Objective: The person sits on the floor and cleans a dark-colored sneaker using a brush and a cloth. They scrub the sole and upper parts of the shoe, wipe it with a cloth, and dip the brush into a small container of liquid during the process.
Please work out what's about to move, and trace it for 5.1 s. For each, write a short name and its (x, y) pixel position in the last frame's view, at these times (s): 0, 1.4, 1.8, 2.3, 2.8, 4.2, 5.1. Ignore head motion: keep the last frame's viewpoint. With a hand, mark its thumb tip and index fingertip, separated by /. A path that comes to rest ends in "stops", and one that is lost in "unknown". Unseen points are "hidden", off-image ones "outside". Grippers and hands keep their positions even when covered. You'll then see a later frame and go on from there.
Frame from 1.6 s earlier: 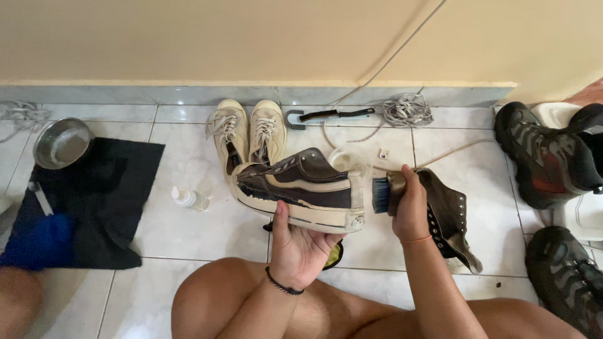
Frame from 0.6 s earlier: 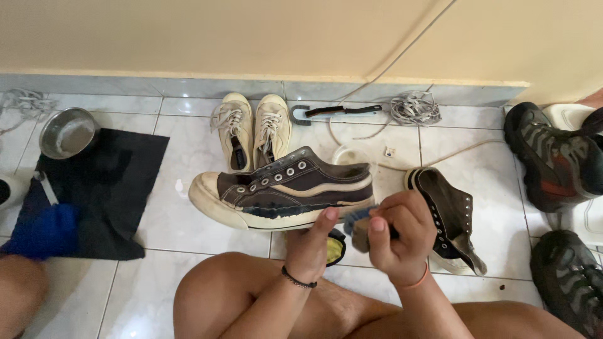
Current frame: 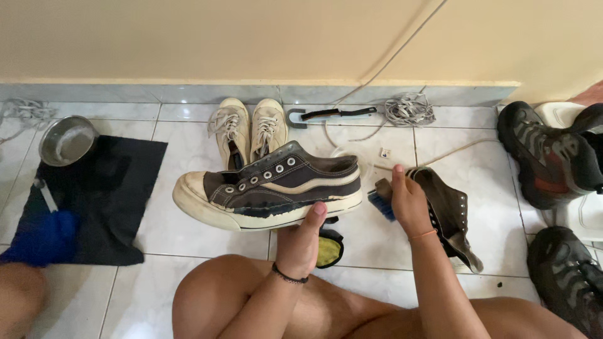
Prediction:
dark canvas sneaker with cream sole: (270, 190) (237, 173) (243, 173) (253, 171) (256, 173) (288, 184) (289, 186)
wooden brush with blue bristles: (383, 199) (348, 265) stops
yellow cloth with black trim: (326, 249) (309, 243) (322, 211) (377, 176) (350, 211) (406, 218) (365, 199)
left hand: (325, 203)/(297, 175) (289, 179)/(267, 167) (286, 177)/(267, 173) (301, 179)/(279, 172) (303, 184)/(281, 174) (337, 196)/(304, 171) (324, 198)/(307, 184)
right hand: (398, 171)/(390, 194) (313, 270)/(324, 249) (336, 234)/(320, 214) (384, 203)/(383, 172) (346, 238)/(351, 224) (420, 202)/(423, 199) (363, 230)/(361, 202)

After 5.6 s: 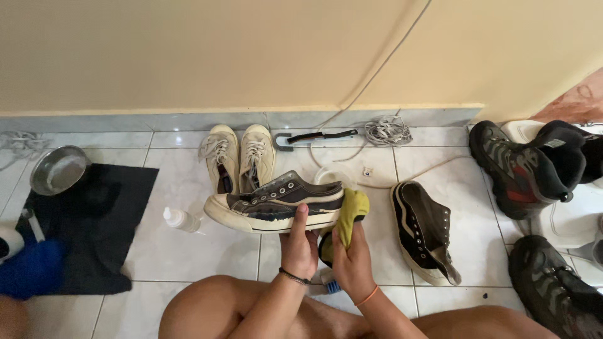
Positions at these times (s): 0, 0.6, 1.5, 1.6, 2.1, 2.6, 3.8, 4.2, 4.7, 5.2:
dark canvas sneaker with cream sole: (277, 204) (287, 191) (275, 200) (283, 199) (277, 195) (269, 200) (328, 224) (320, 238) (309, 239) (316, 237)
yellow cloth with black trim: (349, 217) (351, 210) (351, 210) (357, 219) (361, 219) (312, 267) (303, 272) stops
left hand: (304, 212)/(294, 198) (294, 219)/(281, 208) (288, 209)/(271, 192) (261, 216)/(275, 195) (222, 207)/(267, 185) (215, 214)/(251, 182) (326, 269)/(313, 202) (317, 282)/(323, 212) (307, 266)/(305, 208) (328, 264)/(322, 215)
right hand: (339, 235)/(337, 225) (339, 235)/(339, 215) (346, 235)/(344, 222) (361, 226)/(359, 220) (372, 213)/(377, 200) (303, 250)/(297, 242) (316, 254)/(351, 217) (308, 270)/(338, 227) (340, 265)/(346, 240) (338, 296)/(334, 269)

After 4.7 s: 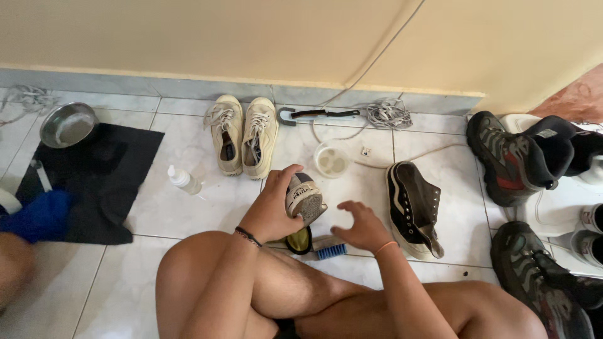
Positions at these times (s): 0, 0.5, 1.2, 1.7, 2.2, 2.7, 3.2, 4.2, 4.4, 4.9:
dark canvas sneaker with cream sole: (304, 200) (311, 198) (303, 188) (299, 181) (296, 176) (298, 175) (299, 175) (296, 174) (297, 174) (287, 174)
wooden brush with blue bristles: (329, 247) (327, 248) (351, 194) (336, 153) (330, 152) (333, 147) (338, 148) (336, 150) (340, 148) (342, 186)
left hand: (300, 224)/(304, 171) (320, 223)/(319, 178) (306, 209)/(305, 167) (303, 202)/(299, 160) (299, 196)/(296, 158) (301, 196)/(298, 158) (303, 199)/(298, 159) (304, 193)/(294, 154) (305, 197)/(294, 156) (300, 183)/(278, 153)
right hand: (332, 234)/(339, 212) (327, 266)/(326, 242) (342, 198)/(355, 193) (339, 161)/(349, 151) (331, 165)/(339, 154) (338, 161)/(344, 148) (341, 163)/(350, 153) (340, 153)/(354, 155) (342, 160)/(356, 152) (351, 200)/(357, 185)

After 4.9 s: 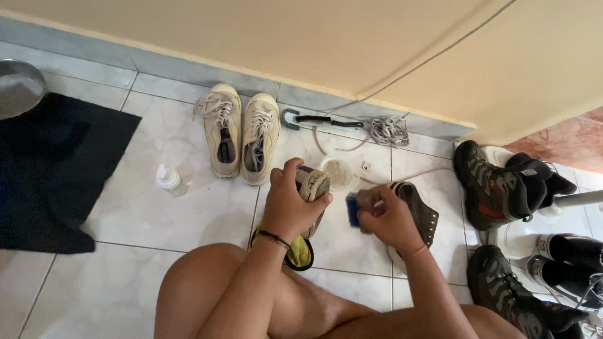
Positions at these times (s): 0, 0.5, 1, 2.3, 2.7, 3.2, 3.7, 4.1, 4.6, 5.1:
dark canvas sneaker with cream sole: (312, 191) (314, 191) (327, 196) (345, 225) (348, 228) (358, 224) (362, 222) (358, 225) (352, 224) (354, 221)
wooden brush with blue bristles: (362, 207) (301, 258) (317, 261) (370, 232) (376, 230) (373, 248) (377, 248) (387, 246) (377, 249) (374, 245)
left hand: (328, 204)/(302, 167) (330, 206)/(305, 170) (337, 216)/(322, 175) (350, 252)/(346, 204) (353, 254)/(351, 210) (365, 243)/(360, 216) (368, 243)/(363, 213) (366, 247)/(361, 215) (358, 251)/(360, 210) (360, 250)/(359, 210)
right hand: (365, 220)/(371, 205) (306, 276)/(305, 259) (322, 274)/(313, 257) (378, 227)/(371, 233) (380, 224)/(374, 232) (361, 249)/(370, 247) (366, 247)/(372, 244) (384, 242)/(377, 243) (368, 248)/(374, 243) (359, 247)/(373, 242)

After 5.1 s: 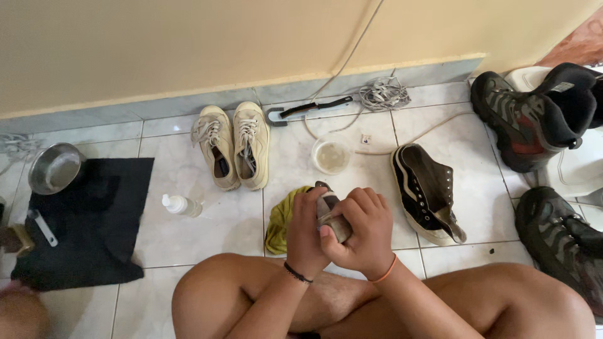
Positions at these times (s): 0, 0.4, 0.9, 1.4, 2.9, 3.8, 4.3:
wooden brush with blue bristles: (336, 227) (341, 225) (341, 226) (343, 223) (358, 208) (349, 211) (350, 208)
right hand: (319, 232)/(337, 223) (328, 221)/(340, 223) (331, 225)/(345, 222) (329, 224)/(345, 219) (357, 202)/(367, 208) (351, 204)/(358, 214) (354, 201)/(357, 210)

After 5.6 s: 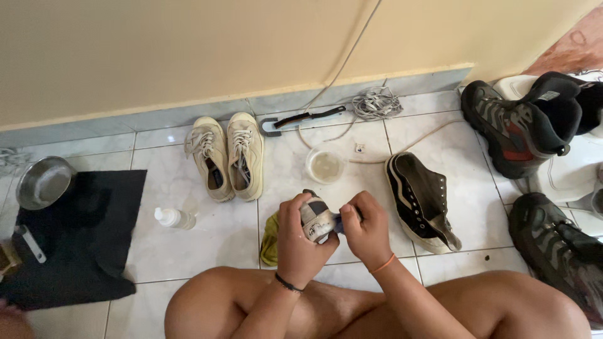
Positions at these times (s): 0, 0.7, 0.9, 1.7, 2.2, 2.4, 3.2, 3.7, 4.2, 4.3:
dark canvas sneaker with cream sole: (316, 219) (299, 212) (291, 216) (298, 220) stops
wooden brush with blue bristles: (346, 219) (350, 206) (348, 207) (320, 227) (324, 222) (320, 224) (324, 220) (318, 223) (317, 231) (322, 224)
left hand: (328, 236)/(310, 200) (305, 235)/(287, 196) (296, 240)/(274, 195) (306, 244)/(291, 198) (308, 244)/(293, 201) (306, 246)/(297, 202) (314, 243)/(299, 201) (310, 239)/(294, 199) (317, 242)/(299, 203) (309, 244)/(293, 200)
right hand: (347, 210)/(351, 221) (361, 184)/(350, 200) (365, 182)/(342, 195) (332, 219)/(328, 221) (331, 215)/(332, 225) (329, 213)/(328, 224) (333, 212)/(332, 219) (327, 214)/(328, 225) (321, 228)/(323, 229) (330, 216)/(330, 226)

